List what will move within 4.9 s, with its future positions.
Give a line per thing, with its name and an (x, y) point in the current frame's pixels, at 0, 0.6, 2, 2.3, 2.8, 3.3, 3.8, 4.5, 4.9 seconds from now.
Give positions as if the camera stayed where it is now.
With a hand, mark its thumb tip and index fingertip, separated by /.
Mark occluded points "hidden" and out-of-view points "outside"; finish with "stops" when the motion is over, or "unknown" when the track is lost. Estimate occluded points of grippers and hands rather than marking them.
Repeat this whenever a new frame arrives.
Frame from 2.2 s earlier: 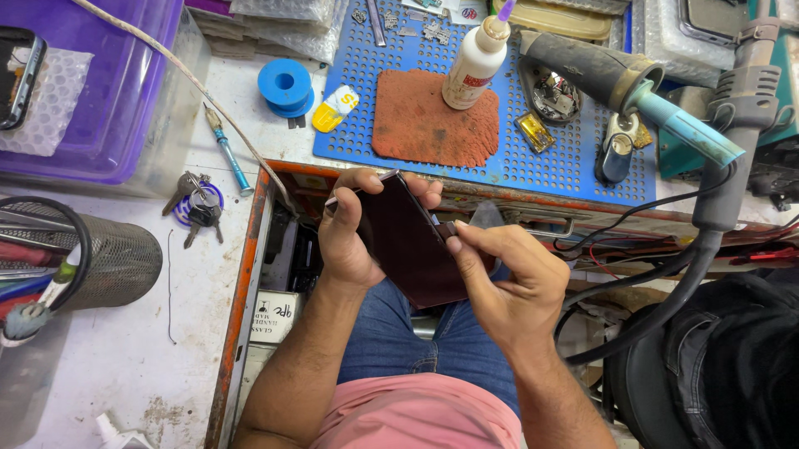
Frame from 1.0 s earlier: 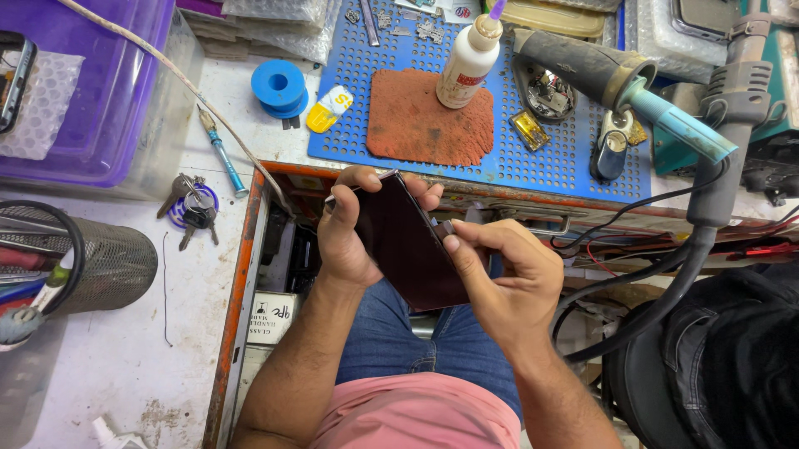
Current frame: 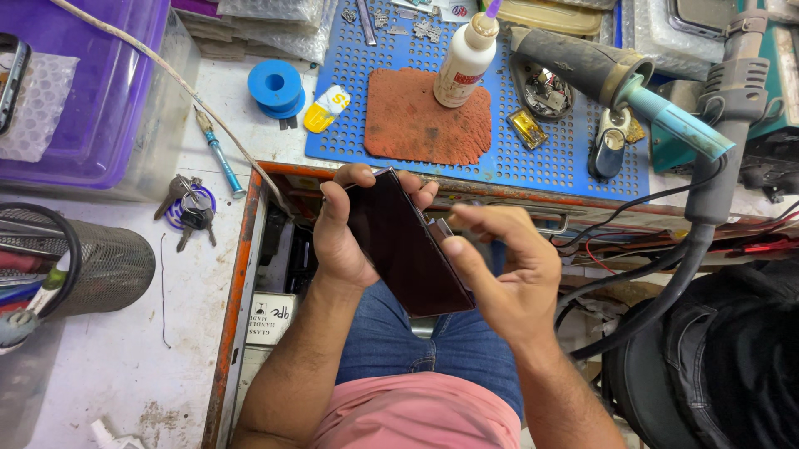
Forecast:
black smartphone screen: (403, 244) (402, 230) (390, 220) (393, 223) (390, 228) (392, 230) (395, 233) stops
white squeeze bottle with purple nozzle: (466, 61) (467, 59) (498, 111) (498, 67) (480, 77) stops
clear round plastic pry sheet: (484, 219) (488, 215) (467, 196) (471, 197) (471, 215) (468, 248) (465, 257) stops
small metal razor blade: (439, 229) (433, 204) (418, 180) (418, 184) (421, 196) (424, 203) stops
left hand: (323, 193)/(364, 190) (308, 174)/(347, 163) (294, 144)/(332, 139) (295, 148)/(333, 144) (300, 151)/(341, 148) (311, 153)/(353, 153) (325, 155)/(363, 157) (332, 160)/(370, 161) (334, 165)/(370, 164)
right hand: (452, 245)/(463, 210) (452, 90)/(491, 29) (514, 123)/(494, 85) (472, 78)/(510, 40) (492, 103)/(567, 39) (432, 215)/(432, 198) (437, 219)/(441, 207) stops

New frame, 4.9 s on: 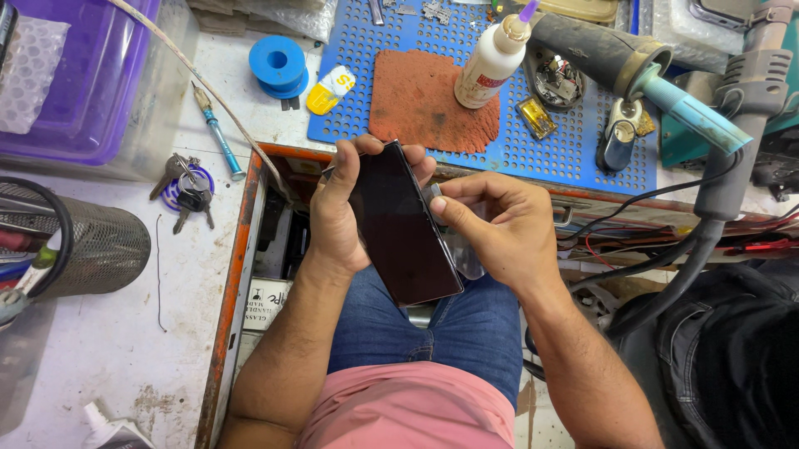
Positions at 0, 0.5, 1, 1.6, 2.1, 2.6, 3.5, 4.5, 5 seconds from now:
black smartphone screen: (402, 224) (405, 228) (409, 232) (396, 226) (410, 239) stops
clear round plastic pry sheet: (466, 253) (465, 253) (467, 255) (476, 246) (488, 223) (488, 218) (484, 212) (484, 215) (475, 210)
small metal razor blade: (432, 193) (433, 192) (433, 191) (423, 190) (441, 208) stops
left hand: (338, 149)/(375, 150) (344, 153)/(379, 151) (351, 157)/(387, 154) (325, 147)/(366, 146) (345, 162)/(387, 160) (349, 167)/(388, 165) (348, 168)/(386, 165) (357, 167)/(393, 164) (355, 166)/(393, 161)
right hand: (439, 205)/(442, 191) (439, 204)/(441, 191) (438, 201)/(441, 188) (489, 226)/(510, 163) (460, 250)/(462, 244) (454, 247)/(463, 229) (455, 239)/(499, 182) (452, 241)/(499, 179) (480, 230)/(501, 184)

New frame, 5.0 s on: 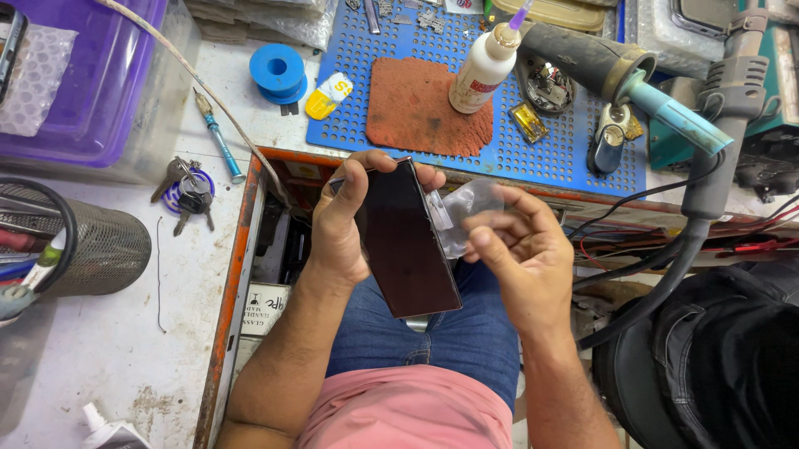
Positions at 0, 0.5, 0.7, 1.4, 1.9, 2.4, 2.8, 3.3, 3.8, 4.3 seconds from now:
black smartphone screen: (407, 238) (390, 213) (388, 215) (394, 223) (397, 227) (405, 236) (404, 240) (402, 235) (406, 238) (412, 247)
white squeeze bottle with purple nozzle: (483, 69) (483, 69) (486, 38) (486, 13) (481, 21) stops
clear round plastic pry sheet: (469, 213) (443, 173) (440, 176) (448, 184) (450, 202) (454, 222) (463, 213) (456, 201) stops
small metal razor blade: (438, 210) (414, 171) (413, 175) (417, 183) (425, 195) (437, 201) (465, 121) stops
left hand: (352, 170)/(389, 164) (307, 135)/(350, 134) (307, 139)/(347, 137) (312, 150)/(354, 146) (332, 164)/(369, 157) (347, 171)/(380, 170) (342, 165)/(378, 165) (341, 167)/(381, 148) (385, 179)/(401, 162) (384, 178)/(411, 173)
right hand: (475, 233)/(495, 187) (480, 97)/(536, 50) (460, 50)/(499, 12) (460, 20)/outside (464, 161)/(479, 126) (440, 187)/(440, 187) (457, 109)/(475, 100) (442, 212)/(441, 206) (440, 210)/(443, 200) (438, 199)/(442, 194)

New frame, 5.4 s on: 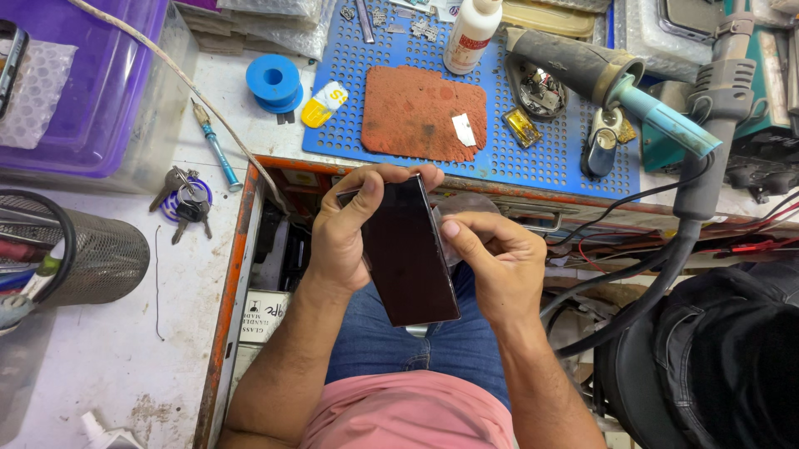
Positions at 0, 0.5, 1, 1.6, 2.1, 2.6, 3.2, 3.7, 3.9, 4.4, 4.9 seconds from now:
black smartphone screen: (407, 249) (412, 256) (415, 258) (414, 261) (409, 196) (397, 215) (403, 235) stops
white squeeze bottle with purple nozzle: (472, 31) (472, 31) (472, 31) (472, 31) (472, 31) (472, 31) (479, 27) (457, 52) (459, 53) (474, 43) (494, 18)
clear round plastic pry sheet: (466, 217) (464, 202) (467, 203) (456, 196) (431, 149) (398, 142) (414, 156) (418, 161) stops
left hand: (370, 179)/(400, 178) (382, 184)/(415, 182) (383, 181)/(417, 180) (373, 185)/(405, 181) (358, 146)/(386, 135) (322, 149)/(354, 133) (335, 151)/(363, 139) (339, 152)/(368, 142) stops
right hand: (451, 231)/(450, 222) (448, 209)/(447, 210) (449, 212)/(450, 214) (437, 203)/(439, 204) (317, 288)/(327, 223) (462, 55)/outside (503, 51)/(479, 12) (487, 76)/(446, 64) (489, 73)/(452, 62) (495, 78)/(459, 47) (476, 29)/outside

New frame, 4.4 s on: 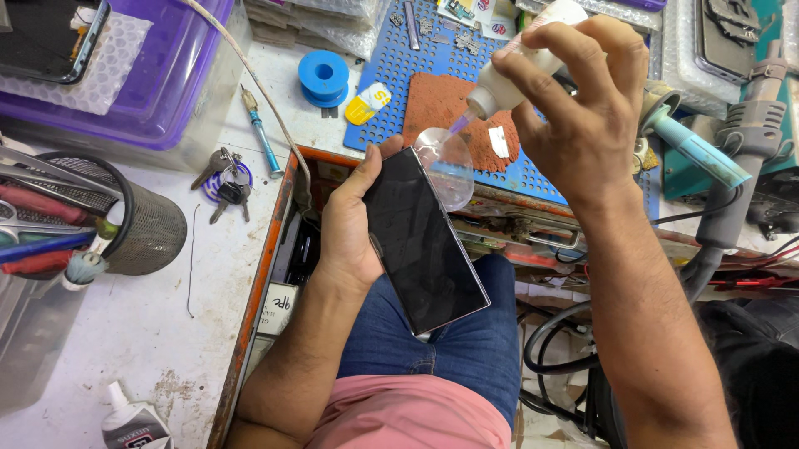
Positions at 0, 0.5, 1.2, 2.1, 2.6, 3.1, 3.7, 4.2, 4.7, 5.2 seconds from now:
black smartphone screen: (422, 241) (421, 243) (418, 243) (421, 246) (425, 248) (426, 253) (427, 258) stops
white squeeze bottle with purple nozzle: (522, 62) (534, 41) (524, 45) stops
clear round plastic pry sheet: (443, 168) (445, 173) (446, 176) (460, 181) (467, 211) (469, 226) stops
left hand: (369, 150)/(399, 144) (369, 155)/(399, 148) (371, 156)/(398, 150) (375, 162)/(409, 160) (389, 163)/(424, 160) (395, 173)/(432, 172) (393, 180)/(428, 179) (401, 177)/(434, 176) (406, 180)/(440, 180) (404, 183)/(431, 184)
right hand: (531, 98)/(505, 64) (513, 49)/(552, 19) (485, 120)/(486, 126) (448, 189)/(447, 190) (448, 192)/(445, 185) (461, 193)/(459, 192) (459, 192)/(459, 189) (460, 195)/(462, 190) (465, 204)/(466, 198) (460, 190)/(461, 184)

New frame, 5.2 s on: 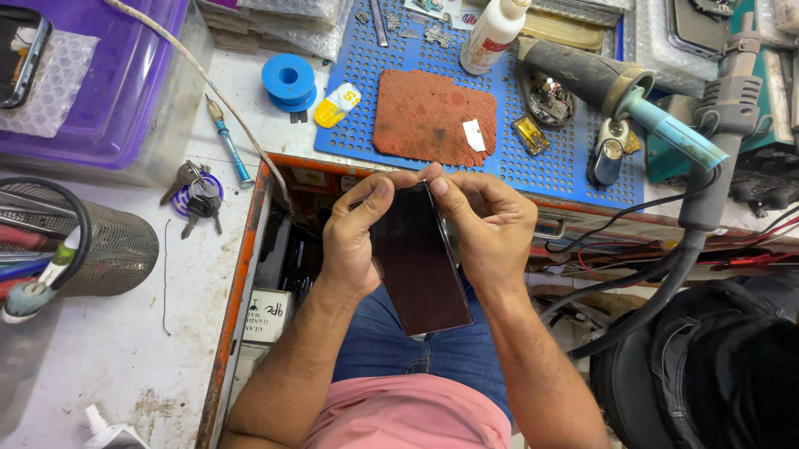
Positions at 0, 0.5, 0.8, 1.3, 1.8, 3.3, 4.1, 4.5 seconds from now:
black smartphone screen: (417, 257) (420, 266) (419, 265) (426, 283) (412, 279) stops
clear round plastic pry sheet: (452, 227) (455, 235) (451, 227) (469, 215) (482, 216) (480, 251) (483, 256) (486, 264)
left hand: (382, 182)/(410, 181) (391, 183)/(427, 183) (386, 189)/(419, 190) (394, 198)/(434, 196) (361, 195)/(398, 190) (370, 204)/(404, 202) (371, 206)/(406, 203) (367, 201)/(406, 198)
right hand: (440, 186)/(441, 179) (449, 202)/(450, 198) (446, 186)/(445, 180) (469, 188)/(463, 183) (488, 225)/(500, 186) (463, 268)/(473, 252) (459, 271)/(470, 257) (460, 277)/(472, 258)

